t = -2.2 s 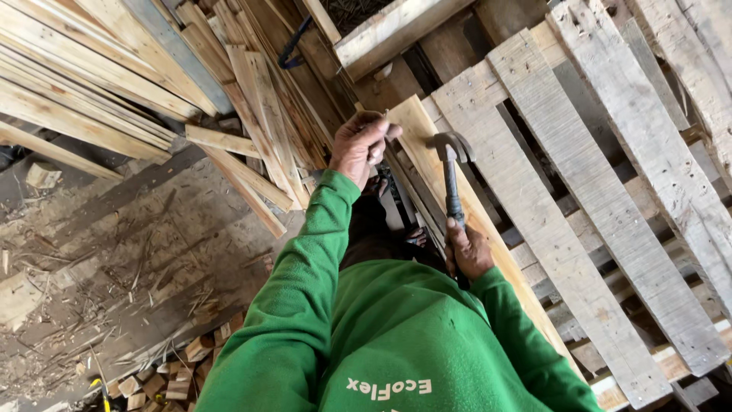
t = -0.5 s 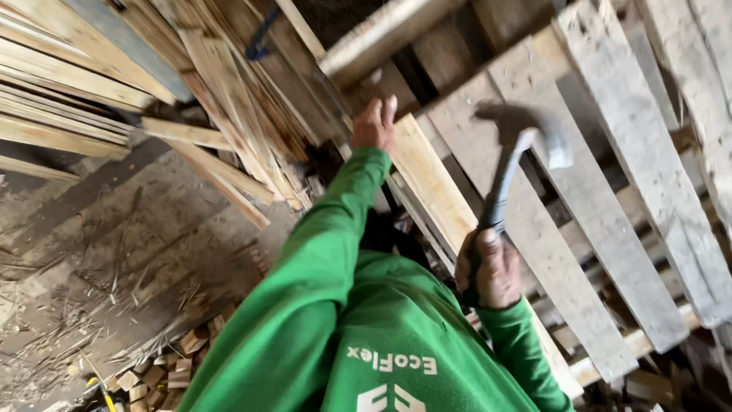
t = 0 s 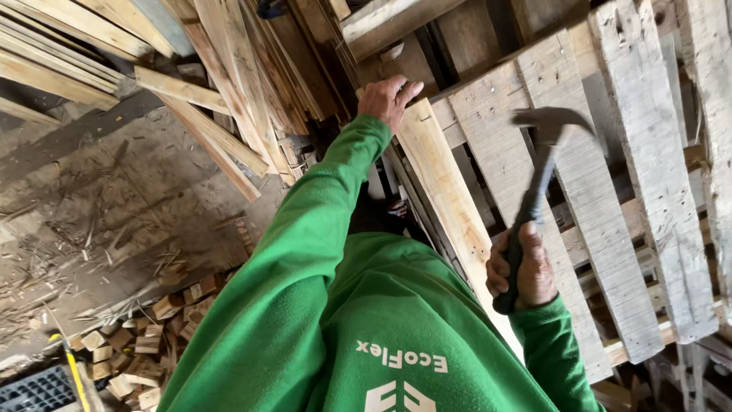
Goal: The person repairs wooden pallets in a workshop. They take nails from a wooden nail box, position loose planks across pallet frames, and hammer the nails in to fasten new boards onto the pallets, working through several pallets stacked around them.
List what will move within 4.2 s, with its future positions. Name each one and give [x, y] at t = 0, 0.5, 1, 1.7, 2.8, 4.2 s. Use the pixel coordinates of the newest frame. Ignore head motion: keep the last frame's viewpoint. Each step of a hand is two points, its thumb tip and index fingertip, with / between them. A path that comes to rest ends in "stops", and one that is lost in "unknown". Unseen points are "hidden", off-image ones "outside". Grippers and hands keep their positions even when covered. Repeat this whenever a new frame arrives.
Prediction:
claw hammer with dark grip: [534, 192] [523, 191] [709, 283] [455, 179] [469, 172] [467, 185]
left hand: [426, 78]/[409, 87] [418, 80]/[406, 89] [406, 69]/[393, 87] [396, 56]/[380, 54] [342, 116]/[350, 111] [399, 103]/[395, 94]
right hand: [533, 229]/[500, 249] [525, 221]/[496, 245] [633, 283]/[582, 243] [454, 202]/[450, 222] [476, 212]/[470, 230] [467, 224]/[468, 237]

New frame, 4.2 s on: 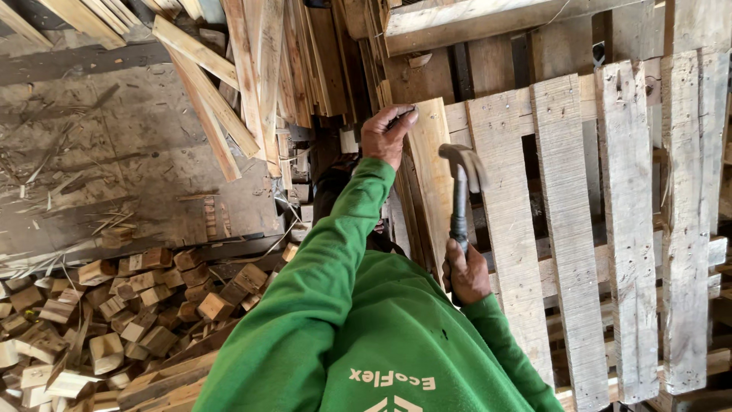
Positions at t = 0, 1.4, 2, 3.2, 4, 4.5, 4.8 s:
claw hammer with dark grip: [460, 206] [572, 122] outside [485, 188] [436, 234] [459, 218] [546, 287]
left hand: [419, 112]/[417, 104] [385, 149]/[396, 159] [385, 143]/[389, 151] [385, 144]/[375, 142] [427, 146]/[430, 139] [424, 154]/[432, 141] [412, 59]/[410, 45]
right hand: [453, 242]/[448, 257] [540, 189]/[526, 188] [628, 188]/[591, 170] [479, 234]/[473, 246] [427, 268]/[417, 287] [450, 261]/[435, 270] [475, 273]/[465, 273]

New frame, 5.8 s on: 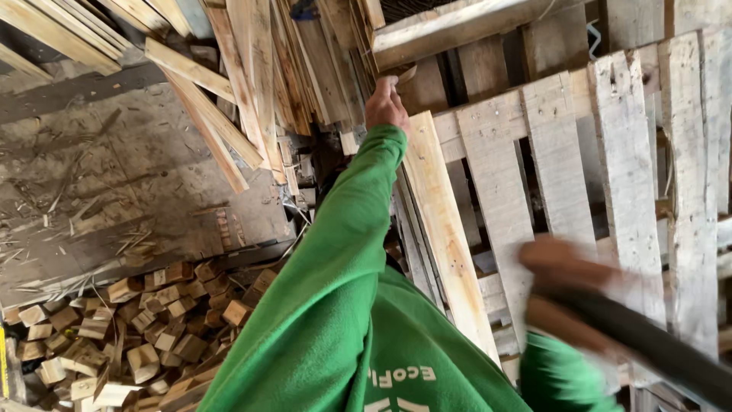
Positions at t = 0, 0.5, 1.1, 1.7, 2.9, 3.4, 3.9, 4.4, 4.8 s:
claw hammer with dark grip: [663, 349] [697, 354] [468, 222] [443, 209] [434, 374] [394, 333] [371, 313] [376, 337] [400, 365]
handful of nails: hidden hidden hidden outside [456, 296] [435, 275] [436, 283] [440, 294] [443, 297]
left hand: [392, 67]/[392, 62] [382, 57]/[390, 58] [391, 70]/[393, 62] outside [456, 292]/[453, 295] [430, 283]/[433, 279] [432, 289]/[438, 287] [428, 308]/[438, 311] [434, 310]/[446, 314]
right hand: [547, 257]/[535, 255] [584, 282]/[580, 260] [448, 248]/[439, 256] [434, 244]/[416, 257] [397, 383]/[388, 368] [364, 334]/[354, 329] [346, 306]/[334, 297] [348, 333]/[331, 319] [373, 362]/[355, 346]

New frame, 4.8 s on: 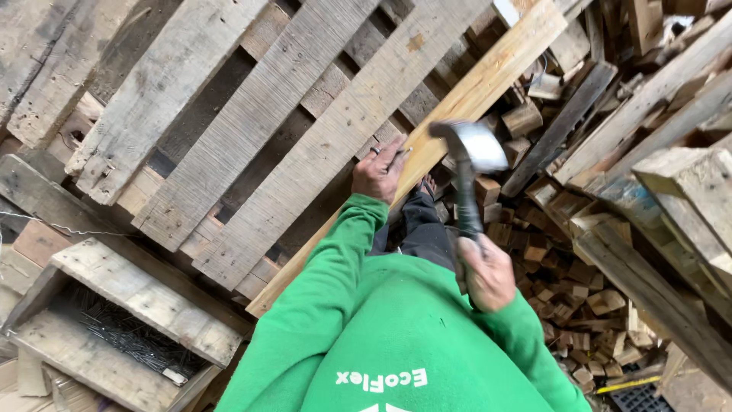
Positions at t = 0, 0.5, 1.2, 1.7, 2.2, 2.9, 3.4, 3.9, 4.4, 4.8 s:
claw hammer with dark grip: [467, 189] [468, 173] outside [494, 186] [450, 192] [450, 201] [637, 214] outside outside [457, 200]
handful of nails: [381, 150] [364, 135] [364, 134] [372, 141] [345, 173] [373, 163] hidden hidden hidden hidden
left hand: [399, 152]/[398, 135] [369, 137]/[362, 121] [371, 135]/[365, 120] [379, 132]/[375, 126] [358, 174]/[352, 167] [391, 159]/[388, 151] [345, 157]/[344, 161] [342, 146]/[349, 162] [347, 150]/[354, 166] [357, 156]/[359, 170]
right hand: [465, 239]/[459, 250] [471, 220]/[467, 233] [702, 268]/[624, 228] [486, 240]/[484, 243] [454, 239]/[451, 251] [457, 248]/[455, 253] [504, 246]/[493, 238] [652, 224]/[596, 205] [677, 198]/[618, 186] [457, 230]/[458, 241]

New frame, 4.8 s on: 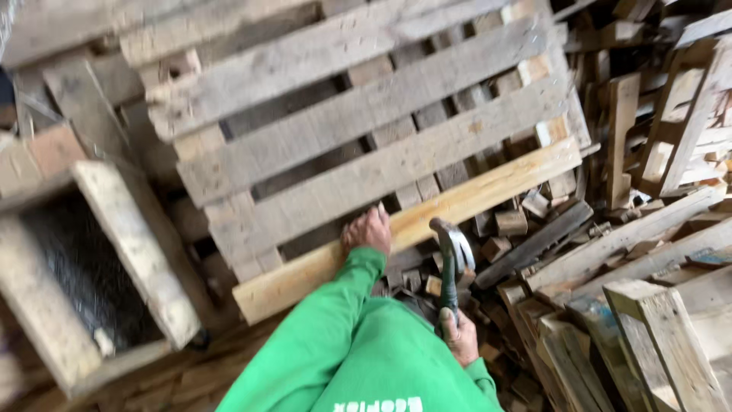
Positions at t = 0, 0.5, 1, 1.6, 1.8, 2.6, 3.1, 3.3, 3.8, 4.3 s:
claw hammer with dark grip: [450, 275] [481, 241] [463, 188] [518, 136] [459, 175] [447, 208] [464, 207] [458, 194] [366, 179] [266, 223]
left hand: [382, 205]/[377, 218] [386, 215]/[383, 210] [354, 155]/[346, 170] [345, 151]/[342, 172] [348, 145]/[346, 158] [351, 148]/[351, 170] [341, 154]/[337, 174] [338, 148]/[332, 163] [395, 180]/[391, 182] [274, 209]/[274, 211]
right hand: [443, 301]/[438, 312] [463, 279]/[450, 289] [477, 230]/[474, 244] [513, 192]/[497, 205] [476, 203]/[471, 209] [463, 246]/[461, 257] [475, 241]/[470, 251] [473, 231]/[468, 240] [407, 217]/[401, 210] [379, 185]/[379, 170]

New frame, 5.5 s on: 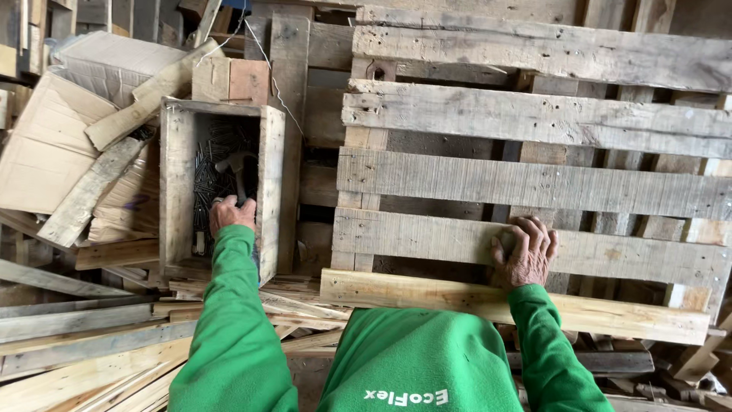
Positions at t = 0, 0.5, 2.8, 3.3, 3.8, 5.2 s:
claw hammer with dark grip: [242, 197] [230, 208] stops
wooden pallet: [538, 183] [526, 197] outside [507, 107] [512, 125] [339, 143]
left hand: [250, 197]/[235, 194] [390, 267]/[389, 255] [607, 14]/[580, 14] [515, 90]/[482, 121] [500, 88]/[472, 125] [227, 193]/[204, 187]
right hand: [494, 240]/[509, 225] [557, 312]/[553, 311] unknown

